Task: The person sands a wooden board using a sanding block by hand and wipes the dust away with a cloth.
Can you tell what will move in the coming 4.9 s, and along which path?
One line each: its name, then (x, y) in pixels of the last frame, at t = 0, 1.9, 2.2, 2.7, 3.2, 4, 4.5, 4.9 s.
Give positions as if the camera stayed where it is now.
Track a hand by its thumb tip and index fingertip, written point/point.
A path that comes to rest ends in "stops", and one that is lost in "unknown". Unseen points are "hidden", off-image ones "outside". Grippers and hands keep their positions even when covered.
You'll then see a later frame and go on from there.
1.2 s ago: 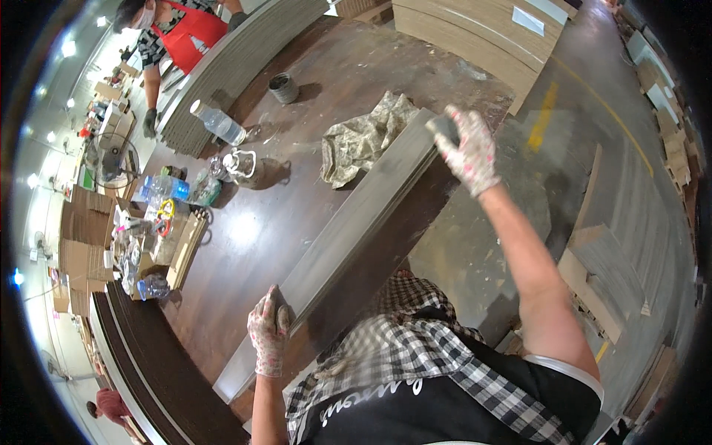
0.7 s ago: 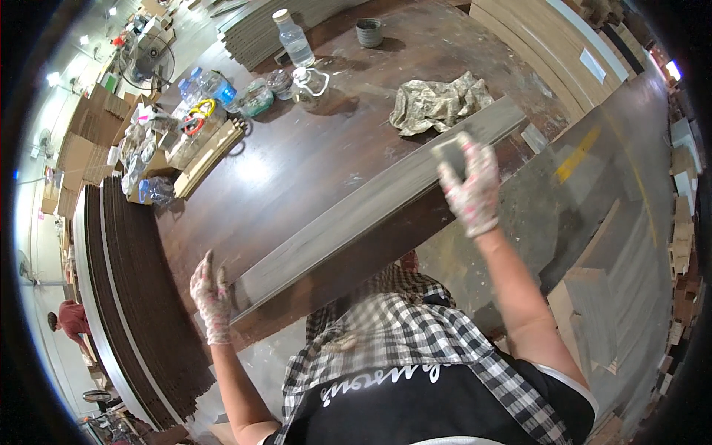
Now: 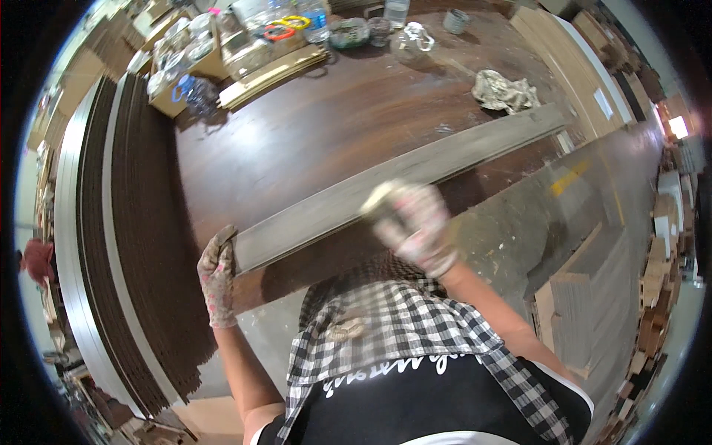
long grey wooden board: (373, 189) (351, 199) (351, 199) (412, 177) (444, 169) (429, 182) (445, 177) (439, 169)
worn yellow-edged sanding block: (384, 202) (388, 204) (380, 201) (459, 163) (570, 103) (345, 19) (349, 29) (349, 29)
stained crumpled cloth: (504, 92) (504, 92) (504, 92) (504, 92) (504, 92) (504, 92) (500, 97) (531, 65)
left hand: (229, 245)/(231, 231) (213, 237)/(225, 223) (241, 213)/(229, 186) (274, 214)/(271, 195) (249, 213)/(247, 204) (398, 171)/(389, 179) (391, 171)/(385, 179) (396, 162)/(390, 145)
right hand: (384, 221)/(394, 189) (365, 224)/(360, 206) (378, 216)/(377, 191) (453, 169)/(467, 147) (560, 97)/(571, 94) (348, 26)/(339, 12) (493, 100)/(491, 78) (528, 70)/(518, 48)

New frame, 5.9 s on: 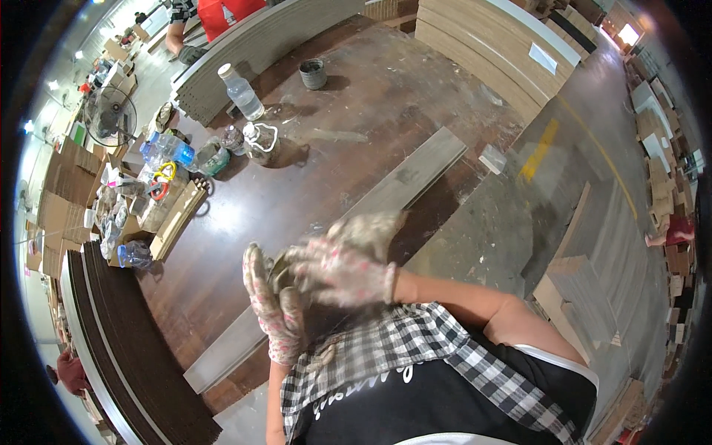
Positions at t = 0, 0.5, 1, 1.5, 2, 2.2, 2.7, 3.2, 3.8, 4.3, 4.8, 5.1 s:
long grey wooden board: (356, 220) (356, 220) (280, 306) (252, 331) (260, 322) (242, 323) (297, 292) (309, 281) (303, 277) (350, 235) (331, 248) (292, 280)
stained crumpled cloth: (345, 245) (332, 276) (196, 386) (299, 255) (300, 262) (317, 275) (353, 296) (367, 276) (250, 300) (307, 282) (306, 284) (276, 303)
grey sanding block: (493, 159) (493, 159) (493, 159) (493, 159) (493, 159) (493, 159) (493, 159) (493, 159) (493, 159) (493, 159) (467, 115) (274, 179)
left hand: (289, 281)/(257, 249) (318, 281)/(305, 258) (180, 401)/(173, 395) (265, 341)/(234, 318) (264, 345)/(239, 313) (241, 335)/(224, 311) (268, 344)/(256, 331) (277, 346)/(250, 312) (254, 308)/(237, 288) (312, 294)/(293, 272) (315, 301)/(301, 275) (289, 305)/(277, 294)
right hand: (314, 293)/(296, 259) (371, 181)/(359, 169) (354, 184)/(346, 165) (309, 224)/(293, 193) (311, 236)/(303, 189) (341, 258)/(315, 214) (347, 258)/(339, 277) (366, 250)/(351, 244) (307, 258)/(294, 222) (448, 205)/(455, 180) (454, 121)/(462, 94) (289, 188)/(261, 164)

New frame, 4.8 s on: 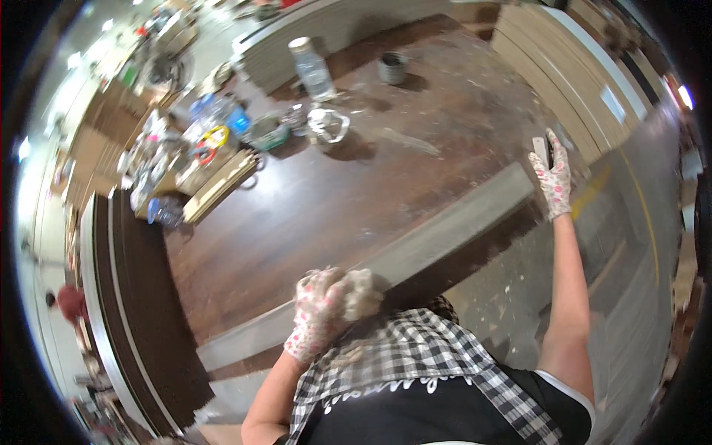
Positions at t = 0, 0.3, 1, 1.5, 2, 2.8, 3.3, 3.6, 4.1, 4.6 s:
long grey wooden board: (389, 265) (347, 293) (304, 317) (296, 320) (283, 318) (279, 317) (293, 313) (293, 322) (302, 317) (297, 317)
worn yellow-edged sanding block: (265, 129) (265, 129) (265, 129) (246, 126) (223, 336) (206, 363) (248, 315) (210, 343) (250, 312) (276, 304)
stained crumpled cloth: (354, 294) (332, 309) (318, 325) (305, 326) (294, 334) (296, 334) (307, 339) (308, 348) (306, 345) (300, 346)
grey sanding block: (542, 152) (341, 175) (302, 184) stops
left hand: (355, 308)/(348, 281) (331, 311)/(321, 299) (321, 344)/(306, 323) (316, 335)/(297, 318) (325, 350)/(305, 325) (313, 351)/(310, 334) (331, 358)/(326, 346) (327, 366)/(323, 346) (321, 353)/(316, 344) (319, 356)/(313, 348)
right hand: (527, 154)/(541, 130) (355, 189)/(328, 156) (285, 113)/(279, 103) (257, 125)/(242, 110) (224, 342)/(213, 333) (199, 362)/(195, 354) (258, 325)/(240, 311) (217, 347)/(203, 339) (256, 325)/(247, 303) (279, 314)/(276, 291)

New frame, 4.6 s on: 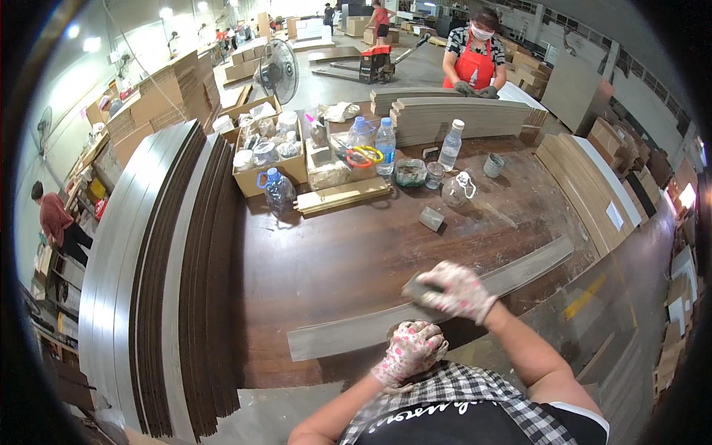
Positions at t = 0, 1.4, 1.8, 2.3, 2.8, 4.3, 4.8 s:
long grey wooden board: (428, 311) (482, 288) (486, 285) (472, 291) (461, 299) (423, 310) (456, 293)
worn yellow-edged sanding block: (422, 293) (571, 224) (549, 238) (540, 245) (418, 295) (456, 278) (485, 286)
stained crumpled cloth: (423, 339) (432, 313) (422, 316) (432, 317) (412, 354) (276, 338) (437, 295)
left hand: (441, 348)/(440, 339) (439, 316)/(435, 299) (431, 321)/(425, 305) (441, 318)/(437, 304) (418, 347)/(420, 338) (278, 328)/(277, 336) (436, 292)/(433, 280)
right hand: (427, 299)/(425, 281) (560, 221)/(564, 218) (546, 240)/(546, 235) (534, 242)/(539, 242) (418, 307)/(417, 290) (453, 285)/(458, 268) (482, 303)/(488, 281)

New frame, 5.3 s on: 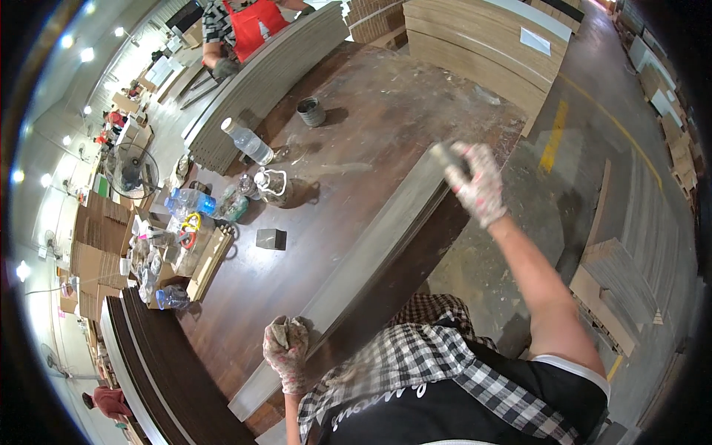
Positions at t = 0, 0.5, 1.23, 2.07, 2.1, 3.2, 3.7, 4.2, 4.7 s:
long grey wooden board: (356, 269) (351, 272) (333, 291) (333, 291) (333, 291) (339, 279) (304, 312) (179, 382) (155, 385)
worn yellow-edged sanding block: (449, 160) (436, 187) (351, 287) (248, 420) (249, 418) (433, 173) (424, 192) (305, 301) (272, 322)
stained crumpled cloth: (288, 334) (290, 331) (288, 386) (318, 422) (314, 421) (301, 330) (283, 358) (198, 427) (165, 412)
left hand: (293, 322)/(284, 319) (290, 321)/(283, 319) (288, 376)/(278, 372) (319, 415)/(311, 412) (316, 416)/(310, 413) (323, 337)/(296, 310) (308, 358)/(273, 345) (208, 419)/(197, 426) (171, 403)/(166, 410)
right hand: (449, 174)/(455, 153) (431, 198)/(439, 181) (352, 301)/(355, 277) (263, 428)/(245, 424) (263, 423)/(246, 420) (439, 179)/(439, 156) (432, 199)/(428, 175) (313, 306)/(299, 287) (278, 326)/(268, 310)

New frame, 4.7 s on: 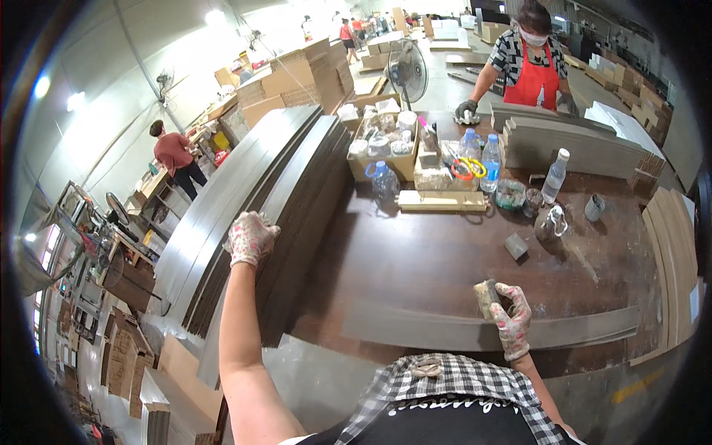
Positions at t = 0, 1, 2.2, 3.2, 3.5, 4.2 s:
long grey wooden board: (273, 200) (275, 204) (250, 236) stops
worn yellow-edged sanding block: (489, 299) (460, 278) (368, 311) (384, 308) (507, 312) (551, 317)
stained crumpled cloth: (258, 226) (254, 213) (392, 344) (388, 347) (401, 333) (404, 325)
left hand: (278, 230)/(259, 226) (279, 202)/(274, 204) (428, 358)/(428, 341) (415, 359)/(418, 349) (417, 348)/(425, 316) (405, 338)/(418, 308)
right hand: (491, 306)/(498, 289) (464, 284)/(465, 269) (377, 317)/(369, 301) (391, 320)/(391, 304) (496, 318)/(503, 306) (547, 319)/(557, 313)

